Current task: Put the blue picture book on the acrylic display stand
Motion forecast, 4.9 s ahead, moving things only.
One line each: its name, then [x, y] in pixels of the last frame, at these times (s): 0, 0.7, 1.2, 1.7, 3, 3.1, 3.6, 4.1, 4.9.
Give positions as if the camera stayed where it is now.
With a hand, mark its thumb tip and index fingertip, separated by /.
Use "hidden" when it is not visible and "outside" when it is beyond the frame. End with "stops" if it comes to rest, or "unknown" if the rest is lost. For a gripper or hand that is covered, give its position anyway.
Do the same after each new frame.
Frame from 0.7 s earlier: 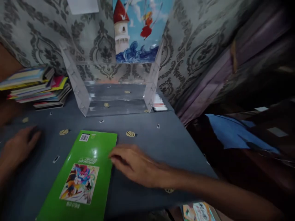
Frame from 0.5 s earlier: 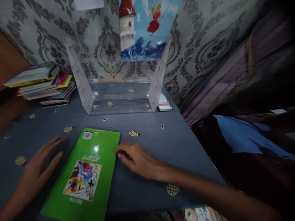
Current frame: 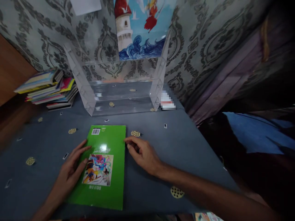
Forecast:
green illustrated book: [101, 162] [108, 145] [109, 148] [109, 156] [116, 162] [117, 163] [112, 163] [112, 162] [109, 155]
left hand: [87, 158]/[91, 148] [99, 136]/[101, 128] [103, 138]/[104, 130] [134, 156]/[131, 141] [136, 149]/[134, 137] [137, 149]/[136, 138] [128, 144]/[129, 137] [128, 143]/[128, 136] [129, 156]/[131, 144]
right hand: [128, 146]/[122, 144] [135, 139]/[129, 139] [140, 125]/[135, 119] [148, 128]/[143, 126] [152, 125]/[148, 124] [153, 125]/[149, 124] [154, 124]/[150, 122] [156, 125]/[150, 121] [146, 134]/[140, 133]

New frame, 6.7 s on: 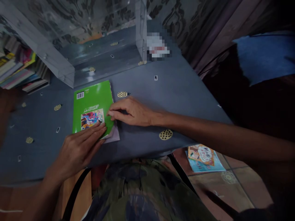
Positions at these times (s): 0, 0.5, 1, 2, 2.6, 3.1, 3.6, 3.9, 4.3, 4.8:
green illustrated book: [94, 112] [94, 112] [91, 112] [93, 117] [93, 117] [94, 117] [61, 68] [104, 110] [106, 110] [107, 109]
left hand: [102, 141]/[110, 127] [97, 139]/[110, 126] [103, 141]/[109, 131] [113, 104]/[113, 90] [95, 130]/[91, 110] [69, 109]/[73, 103] outside/[5, 59] [80, 122]/[90, 110] [87, 106]/[91, 95] [110, 83]/[114, 79]
right hand: [107, 112]/[115, 121] [106, 114]/[114, 124] [107, 146]/[116, 145] [111, 149]/[122, 144] [110, 118]/[103, 112] [116, 119]/[109, 112] [101, 86]/[97, 83] [125, 107]/[111, 108] [126, 98]/[116, 98] [138, 74]/[134, 69]

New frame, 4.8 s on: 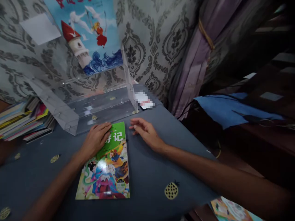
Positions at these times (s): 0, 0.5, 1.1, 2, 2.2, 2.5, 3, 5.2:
green illustrated book: [106, 158] [106, 156] [105, 158] [103, 159] [97, 162] [94, 166] [98, 164] [106, 161]
left hand: [109, 132]/[112, 127] [121, 135]/[126, 130] [117, 204]/[132, 191] [131, 200]/[129, 181] [114, 199]/[113, 191] [111, 177]/[107, 168] [125, 166]/[120, 154] [118, 196]/[116, 175]
right hand: [133, 126]/[130, 122] [131, 130]/[125, 120] [127, 136]/[123, 125] [124, 124]/[119, 122] [126, 125]/[121, 125] [126, 135]/[120, 136] [128, 141]/[126, 147] [119, 127]/[114, 130]

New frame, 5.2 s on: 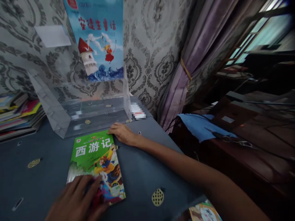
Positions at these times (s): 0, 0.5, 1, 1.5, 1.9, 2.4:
left hand: [105, 201]/[106, 179] [113, 194]/[115, 178] [111, 195]/[115, 182] [112, 196]/[114, 184] [113, 160]/[116, 149] [113, 142]/[114, 133]
right hand: [113, 131]/[107, 134] [118, 144]/[109, 147] [123, 171]/[113, 173] [127, 199]/[120, 203] [128, 211]/[130, 210] [129, 207]/[131, 209]

